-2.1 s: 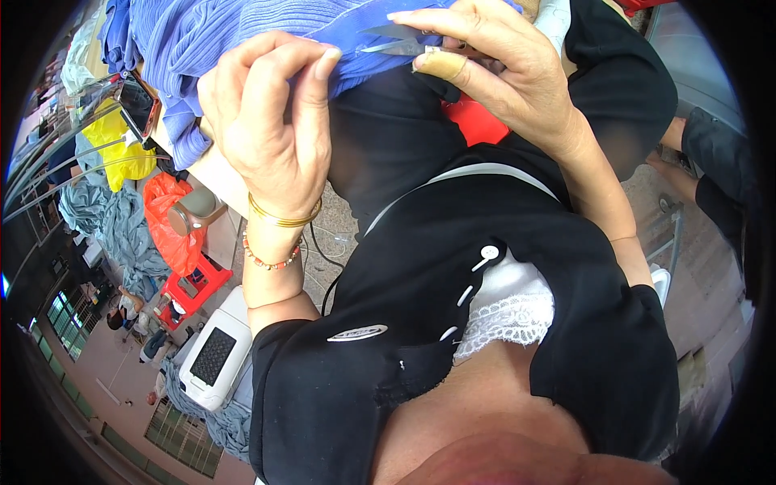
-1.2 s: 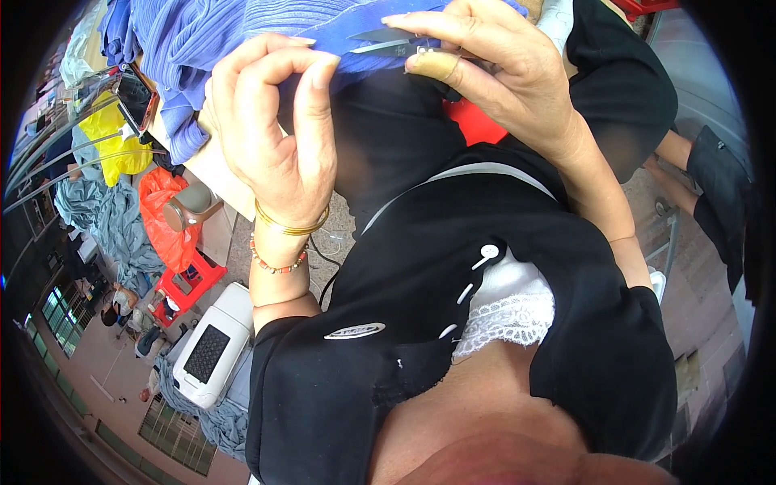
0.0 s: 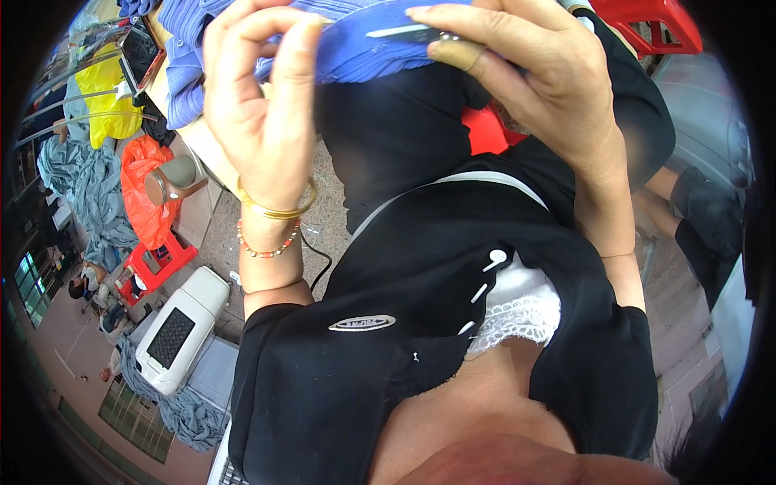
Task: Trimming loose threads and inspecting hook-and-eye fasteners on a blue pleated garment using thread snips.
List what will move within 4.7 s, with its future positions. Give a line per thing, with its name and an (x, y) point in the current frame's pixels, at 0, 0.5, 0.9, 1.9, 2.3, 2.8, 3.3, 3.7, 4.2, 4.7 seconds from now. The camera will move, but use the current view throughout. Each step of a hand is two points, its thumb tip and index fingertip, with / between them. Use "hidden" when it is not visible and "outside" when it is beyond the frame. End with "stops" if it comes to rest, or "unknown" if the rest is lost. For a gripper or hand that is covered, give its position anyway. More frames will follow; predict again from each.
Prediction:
metal thread snips: (434, 35) (508, 13) (592, 12) (456, 62) (483, 47) (467, 56) (447, 42) (469, 27) (489, 26) (531, 17)
blue pleated garment: (354, 34) (354, 33) (394, 1) (367, 22) (362, 18) (369, 14) (349, 2) outside (370, 13) (377, 21)
left hand: (288, 29)/(298, 15) (266, 74)/(266, 64) (253, 36)/(267, 24) (327, 79)/(311, 41) (307, 57)/(309, 27) (326, 45)/(333, 15) (288, 34)/(315, 7) (332, 43)/(328, 15) (310, 36)/(321, 9) (285, 6)/outside
right hand: (449, 59)/(424, 4) (474, 28)/(492, 19) (527, 17)/outside (443, 96)/(427, 42) (458, 91)/(473, 18) (456, 85)/(455, 6) (440, 85)/outside (455, 68)/outside (462, 60)/outside (483, 22)/(500, 9)

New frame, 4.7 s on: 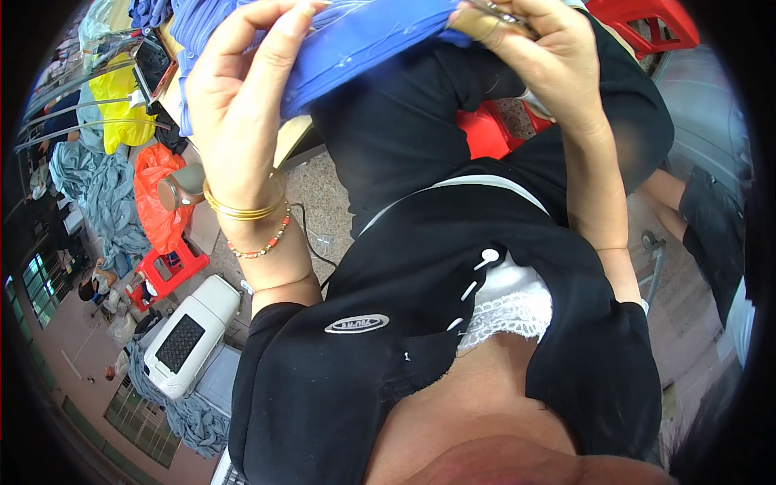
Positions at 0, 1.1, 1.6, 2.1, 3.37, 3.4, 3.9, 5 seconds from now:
metal thread snips: (500, 15) (526, 15) (517, 20) (447, 49) (439, 43) (447, 38) (535, 0) hidden
blue pleated garment: (358, 34) (357, 21) (355, 28) (341, 15) (358, 14) (359, 13) (408, 26) (408, 12)
left hand: (276, 25)/(291, 6) (237, 31)/(248, 29) (314, 73)/(292, 63) (286, 66)/(276, 41) (317, 62)/(292, 15) (319, 61)/(295, 13) (335, 51)/outside (338, 42)/outside
right hand: (455, 25)/(470, 11) (475, 3)/(485, 4) (469, 15)/outside (434, 79)/(418, 22) (423, 79)/(434, 31) (427, 79)/(457, 35) (475, 27)/outside outside

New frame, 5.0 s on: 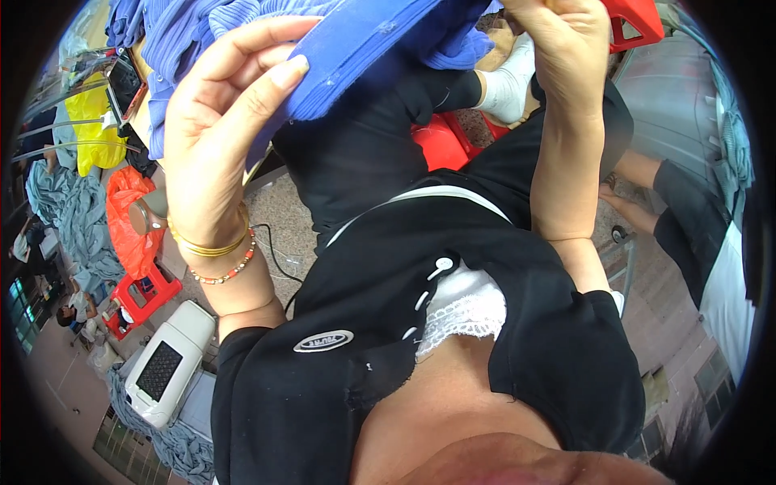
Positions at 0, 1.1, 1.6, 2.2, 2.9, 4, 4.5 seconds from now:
metal thread snips: hidden hidden hidden hidden (406, 31) (400, 37) (403, 47)
blue pleated garment: (358, 34) (302, 42) (310, 27) (309, 17) (297, 15) (295, 46) (308, 58)
left hand: (292, 67)/(302, 20) (246, 111)/(245, 95) (274, 57)/(267, 35) (316, 51)/(312, 35) (301, 39)/(290, 38) (245, 84)/(234, 68) (218, 116)/(240, 105)
right hand: outside outside outside outside (404, 62)/(410, 11) (404, 56)/(388, 15) (401, 71)/(383, 29)

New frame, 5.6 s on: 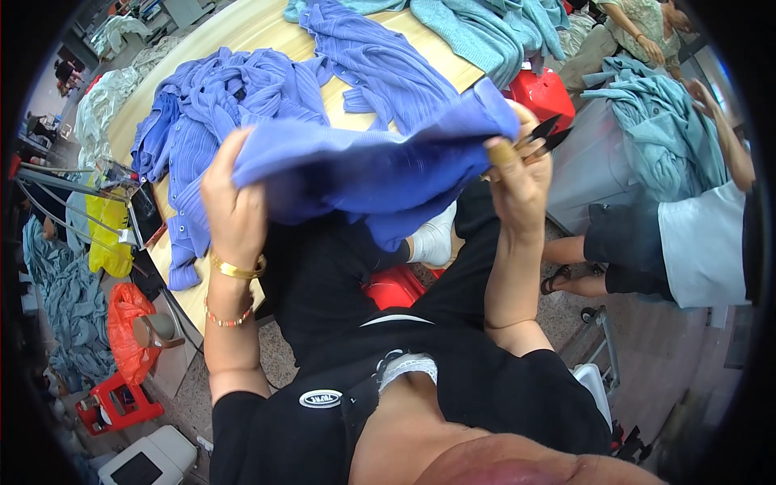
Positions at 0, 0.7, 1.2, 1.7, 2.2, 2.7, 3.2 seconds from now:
metal thread snips: (533, 143) hidden hidden (556, 213) (520, 202) (502, 193) (454, 195)
blue pleated garment: (382, 164) (449, 165) (593, 273) (380, 51) stops
blue pleated garment: (249, 91) (249, 91) (249, 91) (249, 91) (253, 116) (213, 155) (231, 190)
left hand: (257, 162)/(264, 133) (578, 245)/(578, 218) (688, 196)/(679, 168) outside (250, 106)/(241, 98) (129, 147)/(119, 147) (255, 237)/(249, 221)
right hand: (486, 146)/(487, 104) (589, 223)/(629, 196) (596, 239)/(597, 212) (539, 205)/(539, 184) (501, 197)/(492, 186) (478, 198)/(471, 187) (431, 208)/(422, 195)

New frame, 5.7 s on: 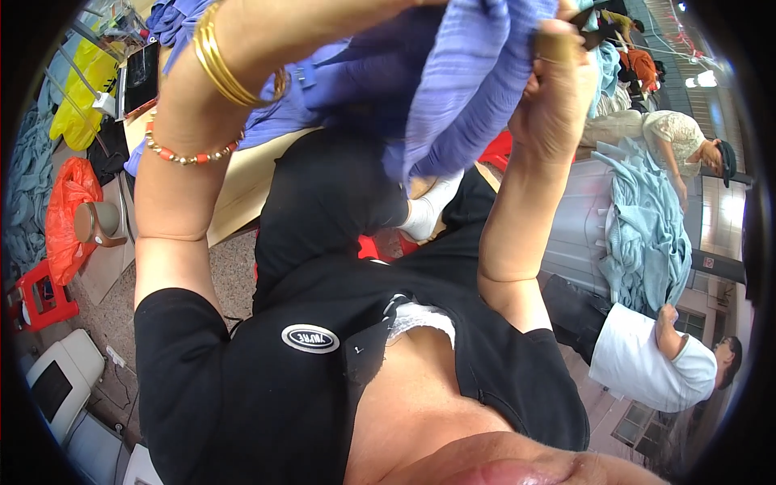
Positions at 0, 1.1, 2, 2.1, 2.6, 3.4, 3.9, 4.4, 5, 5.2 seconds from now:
metal thread snips: (584, 27) (443, 114) (416, 141) (414, 144) (401, 157) (420, 188) (410, 194) (429, 178) (406, 117) (342, 83)
blue pleated garment: (449, 79) (388, 118) (338, 118) (326, 132) (314, 130) (307, 142) (304, 151) (315, 153) (315, 139) (305, 138)
left hand: outside (360, 81)/(381, 70) (75, 82)/(110, 36) (119, 98)/(135, 71) (245, 141)/(250, 107) (185, 136)/(189, 118) (194, 137)/(192, 116) (323, 201)/(313, 165) (317, 171)/(307, 150) (326, 192)/(336, 179)
right hand: (595, 73)/(566, 1) (405, 133)/(404, 97) (494, 79)/(483, 84) (459, 85)/(453, 86) (376, 166)/(372, 143) (400, 190)/(391, 162) (385, 193)/(387, 159) (399, 186)/(409, 175) (368, 136)/(368, 93) (300, 117)/(305, 80)

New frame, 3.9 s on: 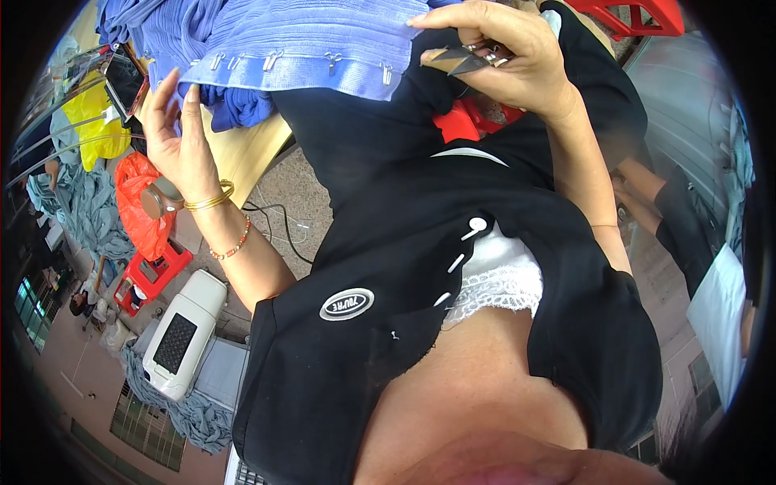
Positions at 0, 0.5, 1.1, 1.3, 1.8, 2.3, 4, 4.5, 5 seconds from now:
metal thread snips: (475, 57) (502, 30) outside outside hidden hidden (516, 88) (515, 90) (524, 79)
blue pleated garment: (303, 42) (329, 36) (308, 25) (287, 32) (313, 38) (296, 78) (359, 58) (385, 57) (381, 52)
left hand: (189, 90)/(176, 76) (346, 95)/(299, 62) (330, 59)/(298, 43) (349, 82)/(347, 64) (408, 131)/(414, 116) (210, 178)/(207, 114) (243, 117)/(236, 93) (283, 113)/(273, 90) (294, 101)/(281, 98)
right hand: (436, 62)/(420, 13) (457, 47)/(468, 30) outside (259, 16)/outside (275, 81)/(250, 61) unknown

